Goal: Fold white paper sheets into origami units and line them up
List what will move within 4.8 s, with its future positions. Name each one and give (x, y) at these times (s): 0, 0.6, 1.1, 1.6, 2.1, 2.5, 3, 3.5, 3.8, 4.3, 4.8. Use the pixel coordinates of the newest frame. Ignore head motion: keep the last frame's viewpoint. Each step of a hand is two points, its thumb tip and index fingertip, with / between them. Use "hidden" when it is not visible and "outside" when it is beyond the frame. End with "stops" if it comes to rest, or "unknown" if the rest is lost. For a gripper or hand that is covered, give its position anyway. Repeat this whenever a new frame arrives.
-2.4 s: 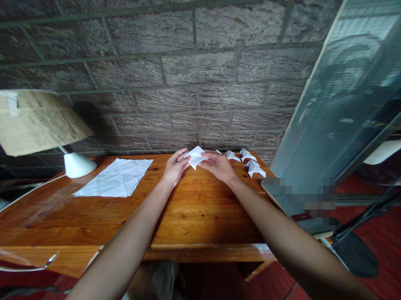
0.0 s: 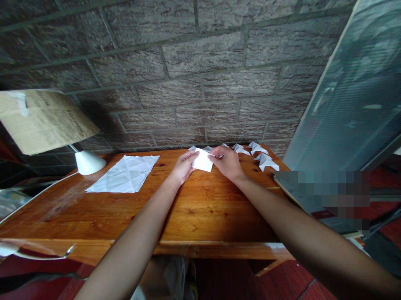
right hand: (211, 155)/(209, 154) (206, 161)/(198, 159) (201, 166)/(194, 161) (205, 152)/(203, 151) (200, 158)/(202, 161) (199, 161)/(201, 162) (199, 159)/(203, 162) (200, 165)/(203, 166) (200, 164)/(203, 165) (199, 164)/(201, 166) (202, 160)/(203, 161)

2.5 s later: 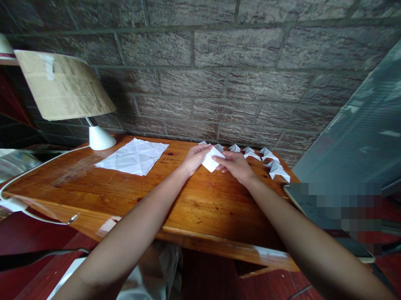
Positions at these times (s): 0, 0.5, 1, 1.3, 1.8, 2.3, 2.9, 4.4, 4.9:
white folded origami paper: (212, 159) (213, 159) (212, 157) (212, 157) (211, 157) (212, 154) (213, 151) (219, 151) (220, 150)
left hand: (216, 146)/(216, 149) (215, 145)/(216, 148) (214, 144)/(215, 147) (215, 144)/(216, 147) (211, 142)/(213, 146) (216, 146)/(214, 147) (213, 144)/(212, 144) (218, 145)/(218, 146) (209, 138)/(214, 145)
right hand: (212, 157)/(213, 159) (213, 155)/(215, 159) (213, 161)/(214, 162) (213, 160)/(214, 162) (212, 160)/(213, 162) (215, 157)/(215, 158) (217, 153)/(219, 156) (222, 149)/(224, 154) (223, 148)/(224, 152)

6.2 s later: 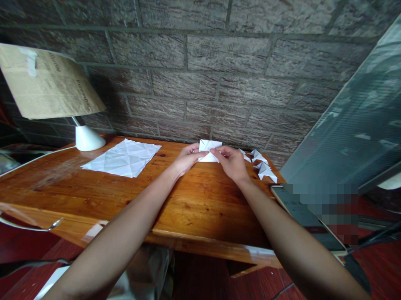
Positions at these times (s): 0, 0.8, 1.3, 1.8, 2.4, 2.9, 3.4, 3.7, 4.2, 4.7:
left hand: (210, 153)/(210, 147) (211, 156)/(211, 144) (207, 149)/(203, 139) (206, 146)/(201, 136) (206, 146)/(206, 144) (204, 142)/(206, 145) (200, 139)/(201, 144) (190, 134)/(196, 145) (202, 141)/(202, 143) (200, 137)/(203, 144)

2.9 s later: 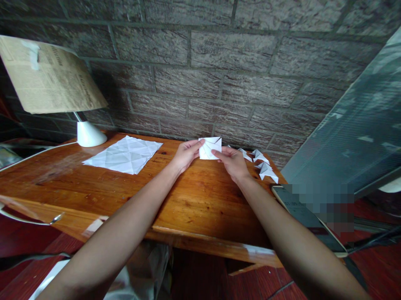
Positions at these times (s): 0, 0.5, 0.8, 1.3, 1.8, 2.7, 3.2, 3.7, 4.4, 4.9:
left hand: (206, 140)/(208, 143) (202, 137)/(202, 142) (192, 132)/(198, 143) (205, 139)/(203, 141) (202, 135)/(204, 142) (210, 148)/(208, 141) (214, 152)/(213, 145) (215, 155)/(212, 149) (216, 156)/(213, 150) (214, 149)/(213, 149)

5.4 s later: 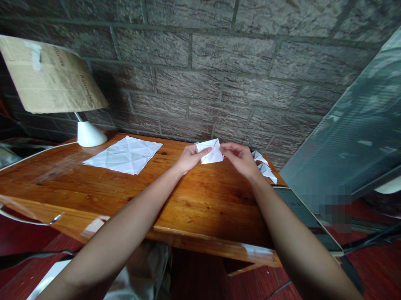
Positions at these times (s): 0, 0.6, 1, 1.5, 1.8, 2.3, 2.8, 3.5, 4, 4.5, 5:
left hand: (214, 150)/(214, 149) (215, 150)/(216, 151) (214, 149)/(215, 149) (213, 148)/(215, 149) (214, 149)/(215, 150) (214, 149)/(215, 150) (214, 150)/(213, 151) (207, 142)/(206, 147) (205, 139)/(207, 150) (210, 145)/(212, 144) (211, 146)/(211, 146)
right hand: (219, 148)/(217, 148) (222, 144)/(220, 155) (218, 152)/(215, 152) (220, 147)/(217, 154) (221, 146)/(218, 154) (216, 149)/(216, 154) (212, 156)/(211, 154) (210, 156)/(208, 155) (212, 154)/(210, 154) (211, 154)/(211, 151) (211, 157)/(210, 151)

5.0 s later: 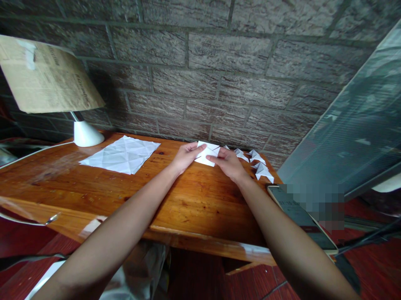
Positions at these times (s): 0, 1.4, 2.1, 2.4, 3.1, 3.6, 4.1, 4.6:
white folded origami paper: (207, 153) (207, 155) (205, 155) (205, 161) (206, 163) stops
left hand: (207, 145)/(208, 146) (204, 144)/(202, 145) (206, 148)/(202, 143) (209, 152)/(205, 149) (210, 152)/(207, 146) (212, 157)/(210, 155) stops

